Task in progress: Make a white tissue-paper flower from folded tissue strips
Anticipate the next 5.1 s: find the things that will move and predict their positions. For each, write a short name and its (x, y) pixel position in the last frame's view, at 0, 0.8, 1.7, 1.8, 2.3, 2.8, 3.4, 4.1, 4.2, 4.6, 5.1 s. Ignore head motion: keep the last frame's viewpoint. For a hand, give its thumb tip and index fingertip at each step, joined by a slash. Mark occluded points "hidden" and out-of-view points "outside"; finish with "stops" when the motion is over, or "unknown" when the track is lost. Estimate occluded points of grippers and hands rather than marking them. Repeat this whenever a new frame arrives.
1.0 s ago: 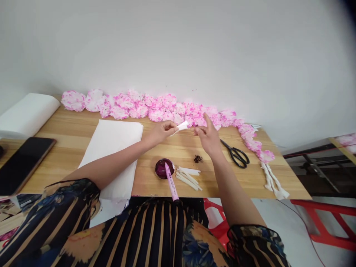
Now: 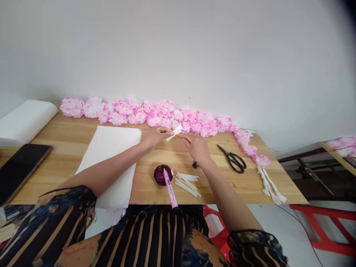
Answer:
pleated white tissue strip: (175, 133) (178, 139) (175, 135) (174, 133) (180, 145) (177, 135) (176, 134) (174, 135) (173, 135) (175, 136) (174, 139)
left hand: (176, 134)/(173, 135) (175, 140)/(174, 145) (175, 134)/(172, 136) (174, 133)/(171, 135) (176, 143)/(176, 147) (176, 135)/(175, 137) (175, 135)/(174, 136) (176, 136)/(172, 136) (176, 136)/(170, 135) (179, 137)/(173, 136) (179, 141)/(180, 133)
right hand: (183, 139)/(179, 138) (178, 135)/(178, 139) (176, 139)/(177, 142) (175, 140)/(177, 143) (181, 139)/(181, 143) (179, 140)/(181, 143) (178, 138)/(176, 139) stops

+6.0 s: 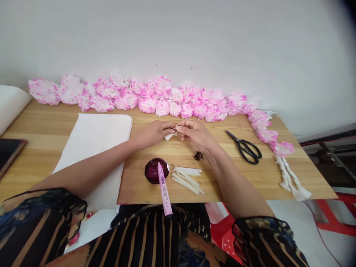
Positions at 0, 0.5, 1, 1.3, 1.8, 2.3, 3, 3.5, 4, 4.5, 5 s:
left hand: (177, 131)/(180, 133) (179, 133)/(179, 136) (180, 131)/(179, 130) (178, 127)/(177, 127) (178, 130)/(177, 132) (179, 127)/(175, 127) (177, 123)/(175, 126) (178, 124)/(176, 127) (175, 123)/(176, 126) (172, 123)/(174, 125) (172, 122)/(172, 126)
right hand: (176, 127)/(178, 130) (174, 127)/(178, 130) (174, 127)/(173, 125) (178, 124)/(176, 126) (176, 126)/(174, 129) (178, 123)/(178, 126) (175, 125)/(175, 123) (177, 123)/(175, 123) (176, 124)/(174, 126) stops

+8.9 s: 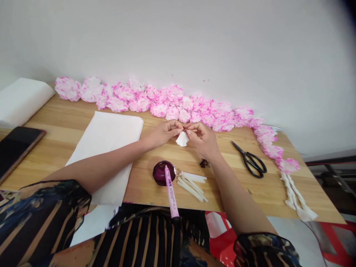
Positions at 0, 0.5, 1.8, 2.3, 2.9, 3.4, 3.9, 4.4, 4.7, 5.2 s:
pleated white tissue strip: (182, 137) (180, 139) (179, 134) (179, 134) (182, 133) (182, 142) (179, 146) (180, 146) stops
thin dark tie: (185, 129) hidden (183, 127) (182, 127) (182, 130) (186, 137) (182, 141) (182, 143) stops
left hand: (185, 131)/(182, 131) (185, 132)/(183, 126) (185, 130)/(182, 127) (183, 128)/(180, 126) (184, 130)/(181, 130) (184, 142)/(184, 138) (186, 142)/(177, 144) (187, 143)/(181, 145) (186, 140)/(182, 144) (177, 136)/(178, 134)
right hand: (187, 131)/(187, 132) (182, 132)/(183, 132) (194, 123)/(192, 126) (185, 133)/(181, 127) (184, 133)/(182, 128) (187, 136)/(186, 137) (184, 140)/(181, 141) (185, 140)/(182, 140) (182, 142)/(180, 144) (186, 140)/(180, 135)

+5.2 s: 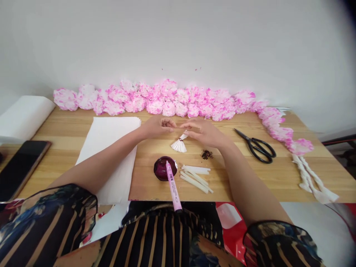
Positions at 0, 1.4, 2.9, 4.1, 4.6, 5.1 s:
pleated white tissue strip: (180, 142) (178, 140) (175, 136) (178, 133) (175, 130) (178, 135)
thin dark tie: (181, 139) (179, 132) (179, 128) hidden hidden hidden
left hand: (175, 131)/(176, 129) (185, 138)/(194, 119) (185, 131)/(186, 131) (181, 125)/(185, 130) (178, 119)/(177, 130) (181, 125)/(183, 133)
right hand: (184, 133)/(178, 129) (182, 132)/(182, 137) (183, 127)/(179, 129) (182, 124)/(181, 121) (182, 126)/(182, 126) (185, 124)/(183, 125)

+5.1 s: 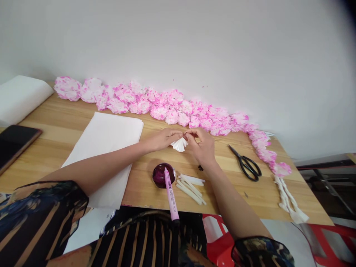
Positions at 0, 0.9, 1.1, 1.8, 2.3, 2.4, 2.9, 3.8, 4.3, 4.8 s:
pleated white tissue strip: (180, 143) (179, 142) (177, 142) (180, 137) (180, 140) (179, 141) (182, 133) (181, 137) (181, 142) (180, 144)
left hand: (185, 135)/(184, 142) (183, 133)/(179, 142) (181, 133)/(177, 142) (184, 132)/(178, 133) (179, 132)/(177, 136) (177, 132)/(175, 137) (173, 132)/(173, 135) (177, 137)/(175, 141) (179, 138)/(171, 142) (184, 135)/(178, 141)
right hand: (187, 134)/(185, 135) (184, 135)/(182, 140) (184, 136)/(183, 139) (187, 133)/(186, 137) (185, 133)/(184, 138) (185, 133)/(184, 137) (191, 133)/(188, 137) (186, 135)/(187, 139) (187, 135)/(187, 139) (182, 136)/(184, 142)

